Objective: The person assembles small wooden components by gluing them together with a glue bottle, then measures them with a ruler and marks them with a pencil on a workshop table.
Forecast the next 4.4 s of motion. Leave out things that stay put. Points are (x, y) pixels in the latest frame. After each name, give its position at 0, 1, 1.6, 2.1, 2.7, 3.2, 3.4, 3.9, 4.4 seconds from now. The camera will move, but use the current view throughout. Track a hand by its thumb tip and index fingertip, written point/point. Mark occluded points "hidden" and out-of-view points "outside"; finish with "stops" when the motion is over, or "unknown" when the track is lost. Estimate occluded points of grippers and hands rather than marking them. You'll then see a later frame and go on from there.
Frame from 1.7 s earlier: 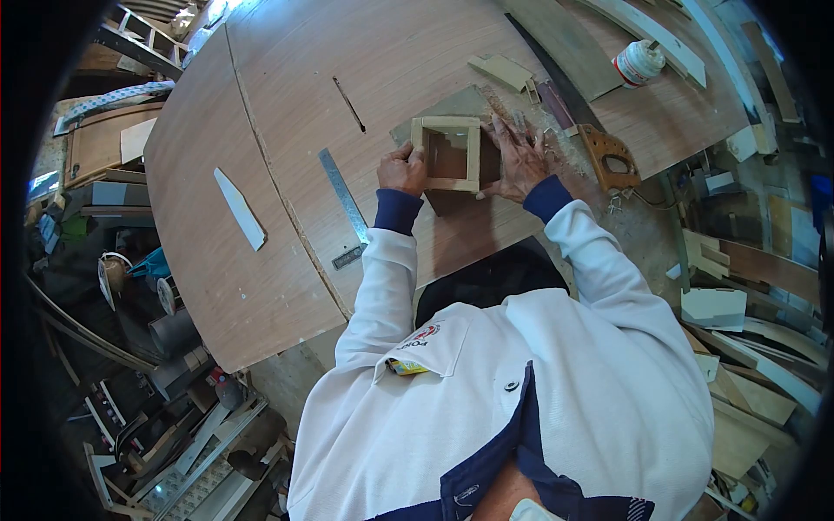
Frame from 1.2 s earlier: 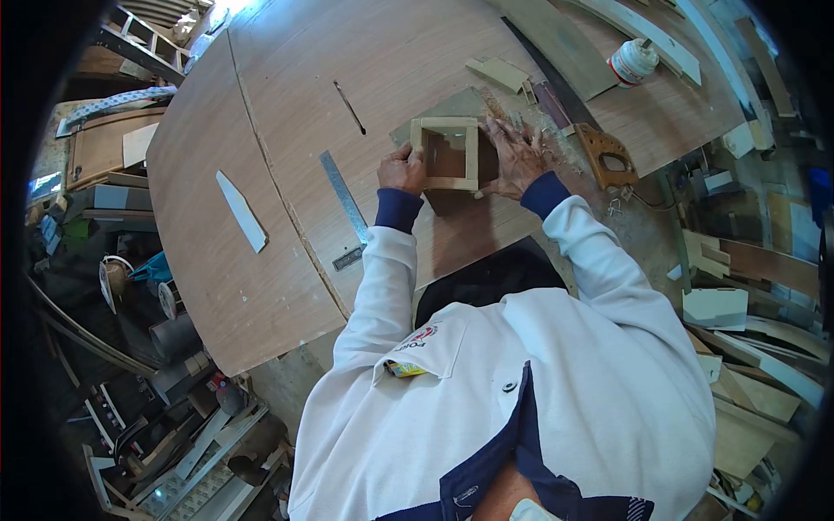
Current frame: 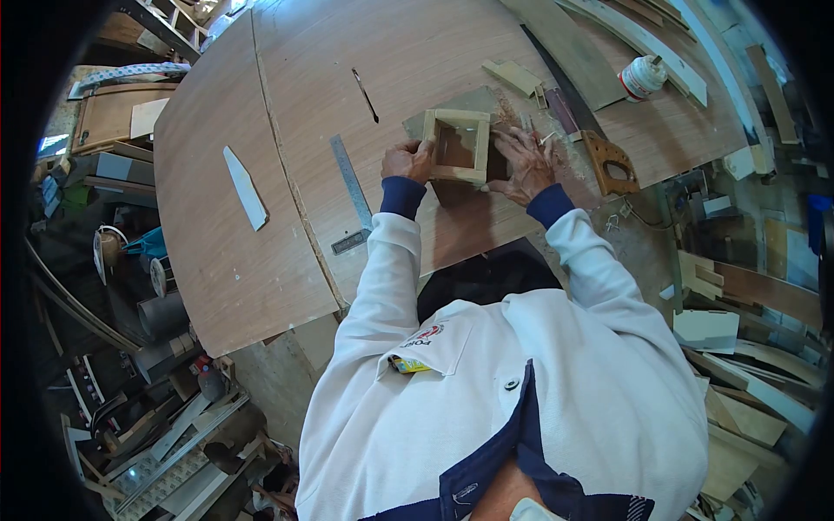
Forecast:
left hand: (428, 141)/(420, 148) (427, 143)/(425, 149) (430, 141)/(427, 143) (434, 128)/(427, 120) (485, 170)/(477, 156) (485, 165)/(478, 158) (488, 163)/(477, 156) (491, 160)/(476, 154) (490, 165)/(477, 135)
right hand: (492, 186)/(498, 134) (499, 180)/(500, 154) (505, 146)/(516, 108) (515, 153)/(514, 119) (506, 158)/(499, 144) stops

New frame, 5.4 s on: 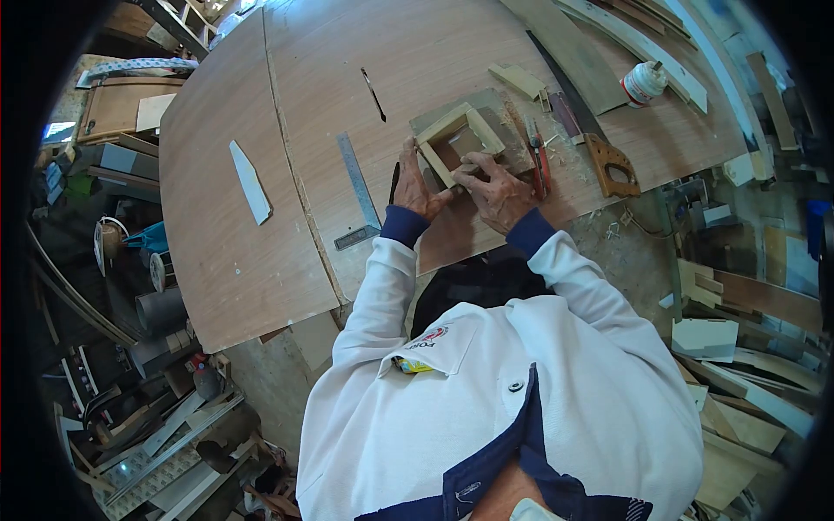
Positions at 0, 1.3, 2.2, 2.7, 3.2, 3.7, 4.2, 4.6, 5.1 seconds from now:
small square wooden box frame: (460, 145) (452, 138) (454, 142) (463, 137) (454, 153) (456, 154) (458, 144) (439, 99) (400, 57)
left hand: (454, 192)/(409, 138) (467, 185)/(421, 152) (473, 180)/(420, 147) (470, 184)/(410, 146) (411, 176)/(398, 160) (426, 180)/(399, 162) (433, 166)/(399, 140) (404, 118)/(382, 110) (376, 72)/(366, 82)
right hand: (474, 189)/(458, 177) (448, 169)/(439, 149) (479, 118)/(478, 107) (501, 101)/(499, 110) (507, 124)/(491, 136) (522, 125)/(499, 139) (529, 123)/(503, 133) (501, 78)/(481, 95) (510, 76)/(496, 84)

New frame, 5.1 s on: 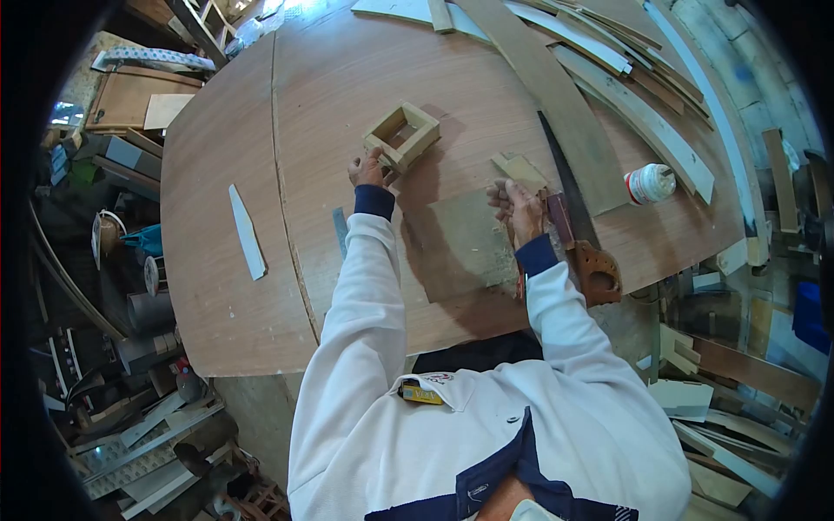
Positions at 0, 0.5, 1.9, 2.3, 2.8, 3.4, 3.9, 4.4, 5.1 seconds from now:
small square wooden box frame: (401, 137) (399, 132) (400, 135) (401, 138) (396, 136) (342, 170) stops
left hand: (377, 147)/(366, 153) (376, 138)/(371, 143) (385, 175)/(367, 167) (387, 170)/(372, 161) (380, 169)/(365, 167) (314, 197)/(318, 195) (401, 196)/(395, 189) (472, 185)/(471, 190) (540, 201)/(531, 189)
right hand: (510, 181)/(496, 183) (498, 206)/(495, 200) (433, 141)/(447, 108) (442, 143)/(448, 116) (446, 146)/(444, 124) (386, 186)/(385, 160) (472, 190)/(478, 186) (612, 235)/(617, 232) (579, 294)/(600, 265)

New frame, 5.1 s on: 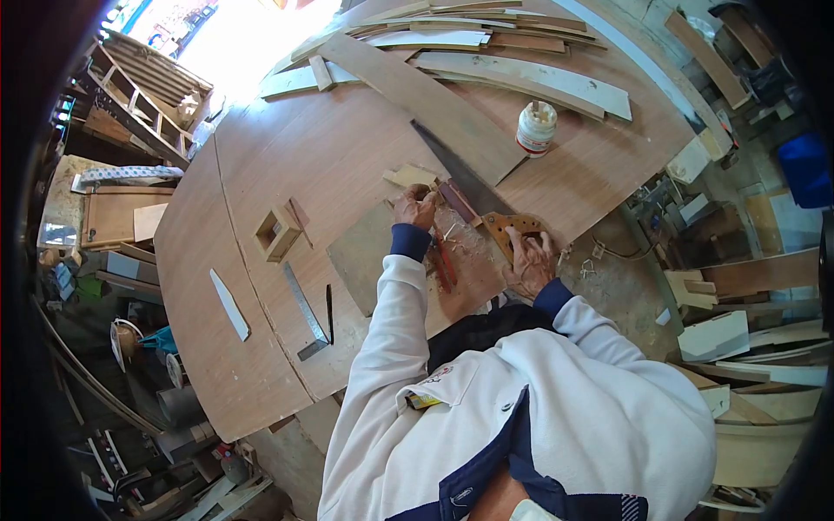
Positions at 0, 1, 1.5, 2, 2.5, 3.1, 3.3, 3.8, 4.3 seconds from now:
hand saw with wooden handle: (480, 198) (584, 152) stops
long wide plywood strip: (420, 98) (422, 99) (422, 100) (425, 97) (332, 178) (343, 310) (334, 312) (331, 305) (332, 304)
left hand: (432, 194)/(424, 188) (447, 152)/(429, 147) (443, 137)/(439, 138) (449, 134)/(447, 132) (414, 223)/(408, 215) (401, 299)/(397, 298) (391, 298)/(389, 298) (382, 300)/(390, 309) (406, 285)/(382, 247)
right hand: (506, 264)/(513, 227) (579, 204)/(591, 182) (572, 206)/(586, 184) (536, 207)/(544, 183) (436, 199)/(453, 182) (384, 243)/(394, 238) (374, 249)/(384, 244) (375, 223)/(375, 217) (451, 235)/(451, 230)

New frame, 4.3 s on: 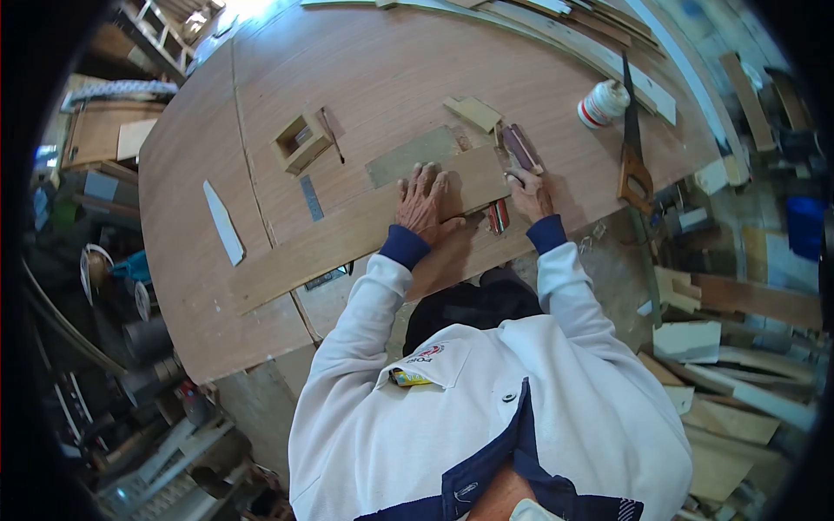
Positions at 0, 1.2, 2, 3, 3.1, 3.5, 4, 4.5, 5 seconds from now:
long wide plywood strip: (365, 228) (376, 190) (377, 192) (355, 190) (349, 196) (341, 196) (360, 216) stops
purple sanding block: (521, 148) (512, 141) (497, 144) (493, 121) (493, 120) (527, 104) (433, 163) (430, 148) (490, 121)
left hand: (458, 219)/(441, 172) (464, 159)/(460, 149) (461, 163)/(458, 155) (387, 181)/(376, 172) (376, 187)/(365, 182) (377, 183)/(364, 180) (387, 182)/(369, 181) stops
right hand: (511, 177)/(508, 173) (523, 149)/(524, 137) (507, 160)/(504, 150) (501, 149)/(502, 118) (492, 147)/(498, 116) (523, 122)/(532, 97) (435, 183)/(430, 156) (444, 162)/(437, 134) (485, 138)/(481, 110)

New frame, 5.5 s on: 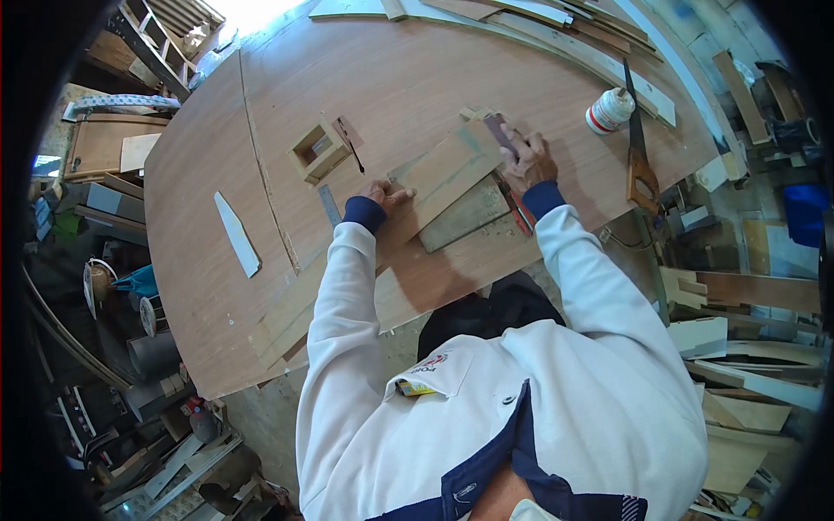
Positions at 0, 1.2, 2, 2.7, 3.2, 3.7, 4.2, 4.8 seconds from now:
long wide plywood strip: (382, 227) (370, 242) (372, 242) (376, 241) (371, 236) (372, 235) (377, 239) (380, 236)
purple sanding block: (500, 133) (487, 157) (469, 168) (518, 164) (450, 169) (486, 144) (451, 190) (550, 156)
left hand: (410, 194)/(390, 195) (435, 232)/(419, 194) (432, 232)/(419, 194) stops
right hand: (507, 152)/(503, 127) (482, 178)/(482, 154) (475, 191)/(473, 164) (523, 179)/(521, 152) (465, 187)/(452, 160) (482, 167)/(477, 142) (473, 207)/(460, 182) (549, 174)/(551, 149)

